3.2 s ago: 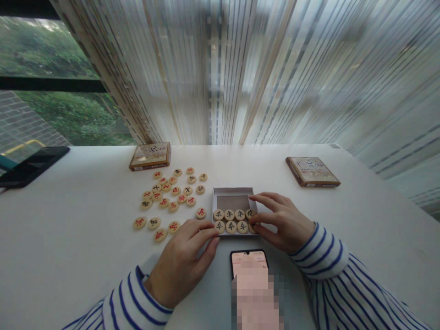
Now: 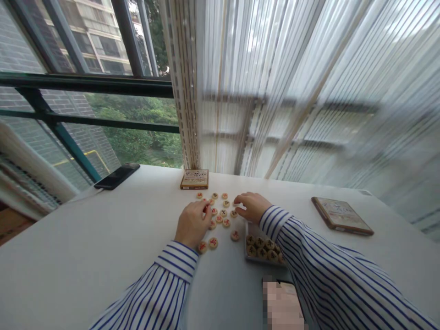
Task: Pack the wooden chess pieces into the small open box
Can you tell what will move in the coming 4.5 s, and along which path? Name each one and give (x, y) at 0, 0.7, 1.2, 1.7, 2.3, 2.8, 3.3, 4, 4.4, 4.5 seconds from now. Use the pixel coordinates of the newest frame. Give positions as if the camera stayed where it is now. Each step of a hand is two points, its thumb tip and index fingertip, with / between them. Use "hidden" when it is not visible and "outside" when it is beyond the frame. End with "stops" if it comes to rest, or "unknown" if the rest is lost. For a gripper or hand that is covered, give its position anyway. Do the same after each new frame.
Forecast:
round wooden chess piece with black character: (225, 204) (225, 202) (250, 221) (279, 239) (278, 244) (292, 233) (294, 231) (291, 233) (284, 233) (283, 233)
left hand: (209, 208)/(211, 205) (207, 207)/(210, 205) (227, 216)/(228, 215) (277, 236)/(279, 237) (275, 240)/(273, 240) (249, 232)/(251, 229) (249, 237)/(251, 234) (251, 242)/(253, 239) stops
right hand: (237, 208)/(234, 205) (227, 204)/(227, 204) (254, 227)/(252, 221) (284, 247)/(282, 240) (279, 251)/(276, 241) (296, 241)/(291, 230) (298, 238)/(292, 227) (295, 238)/(289, 229) (286, 238)/(282, 232) (285, 238)/(280, 232)

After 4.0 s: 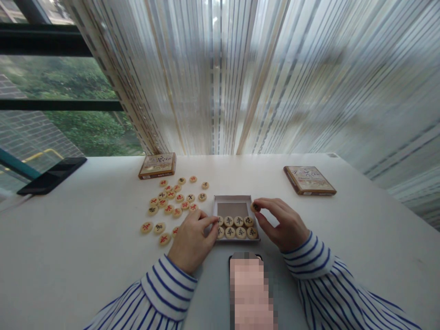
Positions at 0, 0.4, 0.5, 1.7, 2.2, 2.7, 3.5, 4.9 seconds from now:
round wooden chess piece with black character: (256, 207) (251, 208) (250, 208) (245, 210) stops
left hand: (217, 224)/(220, 219) (216, 223)/(220, 220) (216, 223)/(220, 220) (217, 222)/(220, 221) (217, 222)/(220, 221) (217, 222)/(220, 221) (204, 212)/(206, 215) (139, 192)/(143, 191)
right hand: (259, 212)/(253, 204) (253, 213)/(249, 208) (252, 212)/(248, 208) (251, 215)/(243, 213) (252, 216)/(244, 215) (252, 220)/(245, 219) (258, 211)/(250, 207) (255, 212)/(251, 204)

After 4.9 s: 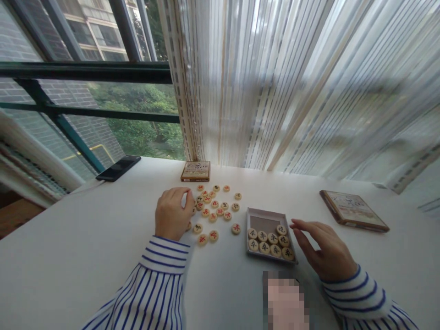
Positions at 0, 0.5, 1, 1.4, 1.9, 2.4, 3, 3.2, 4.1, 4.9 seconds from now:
round wooden chess piece with black character: (238, 196) (238, 196) (239, 195) (242, 192) (271, 214) (285, 221) (274, 225) stops
left hand: (190, 193)/(190, 192) (200, 200)/(201, 198) (207, 204)/(209, 198) (209, 205)/(211, 198) (233, 220)/(236, 215) (242, 227)/(245, 222) (245, 234)/(248, 232) (245, 234)/(248, 232) (245, 235)/(248, 235) (233, 220)/(233, 217)
right hand: (296, 232)/(291, 223) (267, 213)/(262, 209) (236, 197)/(238, 195) (241, 196)/(239, 192) (272, 219)/(270, 210) (288, 226)/(284, 219) (278, 231)/(273, 227) (277, 232)/(271, 228) (280, 233)/(273, 228) (289, 230)/(281, 229)

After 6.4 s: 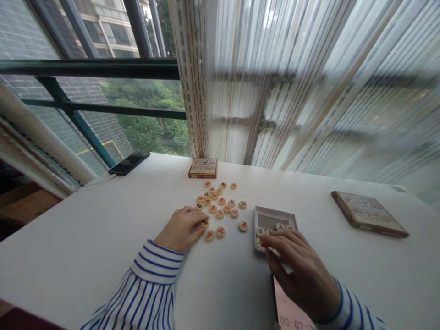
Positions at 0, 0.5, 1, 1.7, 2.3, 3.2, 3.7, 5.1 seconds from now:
round wooden chess piece with black character: (204, 224) (213, 217) (263, 230) (275, 232) (273, 224) stops
left hand: (203, 226)/(210, 220) (212, 223)/(216, 212) (261, 238)/(262, 222) (273, 241)/(273, 223) (258, 232)/(261, 227) (258, 232)/(263, 231) (258, 232)/(263, 230) (250, 222)/(249, 227)
right hand: (272, 249)/(260, 242) (277, 250)/(266, 244) (287, 247)/(280, 238) (281, 241)/(279, 233) (274, 227)/(271, 225) (276, 231)/(268, 226) (278, 231)/(269, 226) (303, 229)/(298, 235)

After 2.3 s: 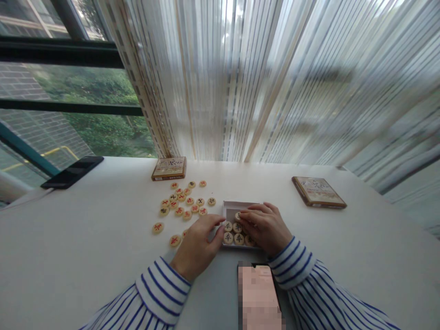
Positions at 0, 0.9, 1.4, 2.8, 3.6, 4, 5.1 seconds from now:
left hand: (222, 227)/(226, 222) (222, 228)/(227, 226) (221, 227)/(227, 225) (213, 219)/(212, 225) (215, 230)/(218, 229) (172, 194)/(174, 196) (162, 213)/(162, 209)
right hand: (240, 219)/(237, 218) (242, 222)/(235, 219) (243, 223)/(235, 219) (262, 217)/(258, 224) (259, 216)/(255, 211) (259, 215)/(255, 208) (222, 191)/(217, 186)

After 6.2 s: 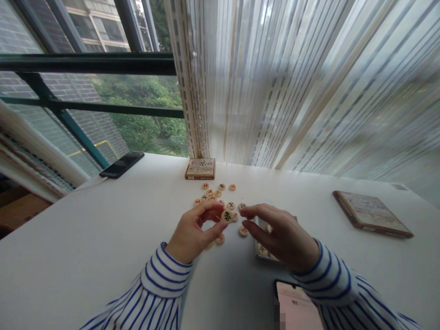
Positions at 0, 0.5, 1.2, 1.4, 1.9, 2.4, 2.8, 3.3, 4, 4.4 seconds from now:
round wooden chess piece with black character: (227, 216) (241, 223) (268, 219) (265, 223) (263, 224) (263, 225) (264, 225) (263, 226) (263, 226) hidden
left hand: (227, 223)/(223, 208) (240, 233)/(236, 217) (253, 247)/(259, 244) (253, 248)/(259, 246) (251, 244)/(255, 241) (250, 242)/(254, 239) (248, 238)/(253, 235) (213, 206)/(213, 208) (205, 202)/(208, 195) (206, 201)/(209, 193)
right hand: (246, 223)/(239, 215) (246, 234)/(239, 222) (271, 224)/(265, 218) (265, 226)/(262, 221) (264, 228)/(260, 224) (267, 227)/(260, 225) (269, 226)/(262, 224) (273, 220)/(266, 218) (231, 188)/(225, 183) (224, 188)/(222, 187)

